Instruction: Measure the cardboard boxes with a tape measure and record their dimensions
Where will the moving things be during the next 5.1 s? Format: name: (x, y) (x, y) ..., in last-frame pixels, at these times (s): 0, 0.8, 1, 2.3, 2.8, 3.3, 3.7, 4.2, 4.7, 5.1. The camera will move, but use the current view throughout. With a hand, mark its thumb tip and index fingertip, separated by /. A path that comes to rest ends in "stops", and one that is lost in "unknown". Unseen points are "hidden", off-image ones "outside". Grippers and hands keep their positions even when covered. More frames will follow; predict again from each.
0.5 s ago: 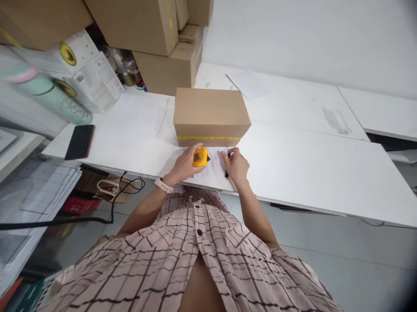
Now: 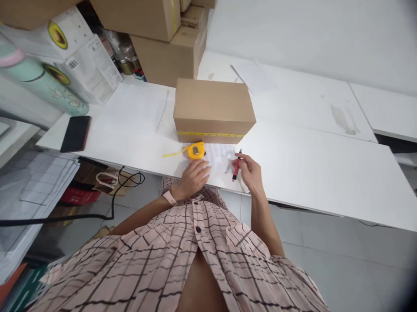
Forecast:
left hand: (208, 174)/(211, 167) (212, 185)/(216, 178) stops
right hand: (240, 161)/(235, 155) (216, 164)/(219, 168) (216, 164)/(220, 168) (216, 165)/(221, 171) stops

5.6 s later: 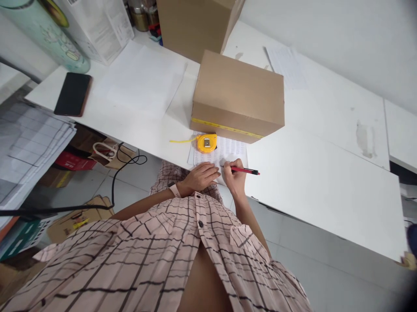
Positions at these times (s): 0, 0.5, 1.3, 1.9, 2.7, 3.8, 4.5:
yellow tape measure: (207, 143) (207, 143) (207, 143) (207, 143) (209, 173) (184, 59) (169, 66)
red and black pen: (242, 170) (240, 170) (243, 169) (261, 172) (261, 169) stops
left hand: (217, 183)/(220, 174) (217, 183)/(220, 174) (218, 183)/(220, 174) (218, 176)/(220, 171) (224, 188)/(224, 167) (194, 32)/(189, 45) (170, 39)/(171, 55)
right hand: (227, 162)/(230, 169) (225, 163)/(229, 169) (227, 162)/(230, 169) (270, 169)/(267, 158) (243, 179)/(230, 171) (278, 83)/(275, 98) (271, 88)/(271, 97)

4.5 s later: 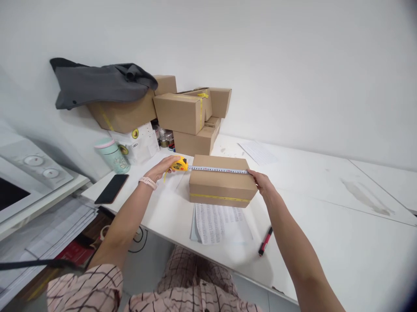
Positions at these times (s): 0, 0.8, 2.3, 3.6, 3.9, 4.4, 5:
yellow tape measure: (180, 165) (185, 169) (185, 205) (234, 234) (236, 231) (208, 240) (217, 249)
small cardboard box with yellow tape: (222, 180) (222, 180) (222, 180) (229, 170) (228, 171) (229, 182) (230, 174)
left hand: (181, 158)/(181, 162) (189, 170)/(188, 166) (192, 208)/(187, 194) (241, 241)/(234, 222) (242, 243)/(233, 219) (214, 253)/(209, 227) (216, 273)/(219, 236)
right hand: (246, 170)/(250, 175) (254, 164)/(258, 172) (267, 171)/(256, 170) (245, 149)/(246, 158) (244, 150)/(246, 157) (245, 170)/(249, 167) (281, 186)/(267, 179)

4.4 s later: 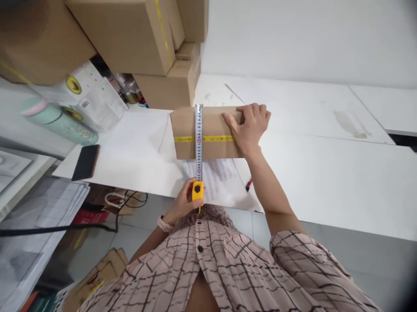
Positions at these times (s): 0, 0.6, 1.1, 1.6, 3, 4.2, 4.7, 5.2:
yellow tape measure: (197, 192) (202, 200) (202, 177) (200, 166) (196, 168) (159, 148) stops
red and black pen: (249, 184) (249, 184) (249, 184) (253, 180) (255, 179) (255, 139) (248, 152) (241, 164)
small cardboard box with yellow tape: (212, 133) (212, 123) (212, 123) (212, 123) (212, 123) (217, 109) (253, 112) (254, 113)
printed record sheets: (212, 179) (212, 179) (212, 179) (212, 179) (212, 179) (212, 179) (212, 179) (211, 168)
left hand: (203, 201)/(198, 181) (207, 215)/(207, 187) (207, 187)/(204, 166) (203, 176)/(203, 163) (199, 180)/(193, 160) (190, 126)/(188, 116) (224, 120)/(227, 112) (192, 137)/(194, 140)
right hand: (228, 114)/(234, 110) (270, 124)/(254, 120) (230, 165)/(230, 165) (256, 177)/(253, 171) (249, 174)/(252, 171) (260, 125)/(245, 120) unknown

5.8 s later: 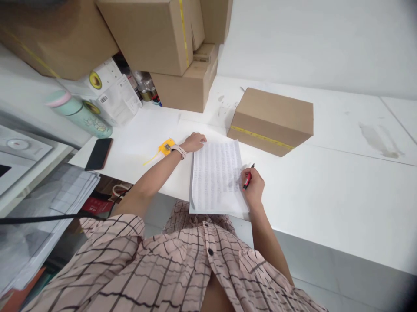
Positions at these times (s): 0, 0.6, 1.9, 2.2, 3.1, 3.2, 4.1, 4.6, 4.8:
red and black pen: (248, 178) (247, 179) (246, 180) (246, 179) (250, 192) (245, 204) (246, 207) stops
printed record sheets: (217, 177) (216, 175) (221, 167) stops
left hand: (202, 145)/(206, 143) (201, 214)/(202, 201) (192, 209)/(198, 208) (207, 218)/(204, 213) (212, 205)/(219, 200) stops
right hand: (246, 181)/(243, 177) (245, 182)/(242, 178) (244, 179)/(240, 178) (242, 176)/(240, 175) (245, 180)/(237, 171) (226, 191)/(225, 193) (227, 195)/(234, 206) stops

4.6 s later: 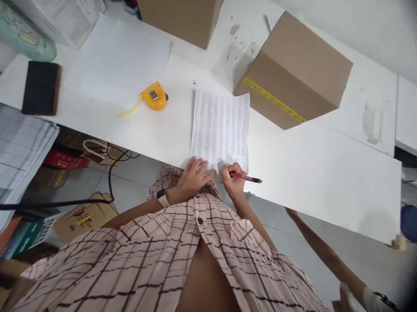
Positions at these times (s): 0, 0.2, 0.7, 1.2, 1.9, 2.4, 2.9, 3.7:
red and black pen: (244, 177) (242, 177) (244, 177) (244, 178) (245, 177) (246, 178) (245, 178) (263, 159)
right hand: (224, 165)/(230, 175) (224, 164)/(229, 175) (224, 165)/(230, 176) (225, 165)/(231, 176) (225, 165)/(231, 175) (227, 164)/(232, 175) (227, 164)/(232, 175) (267, 149)/(261, 147)

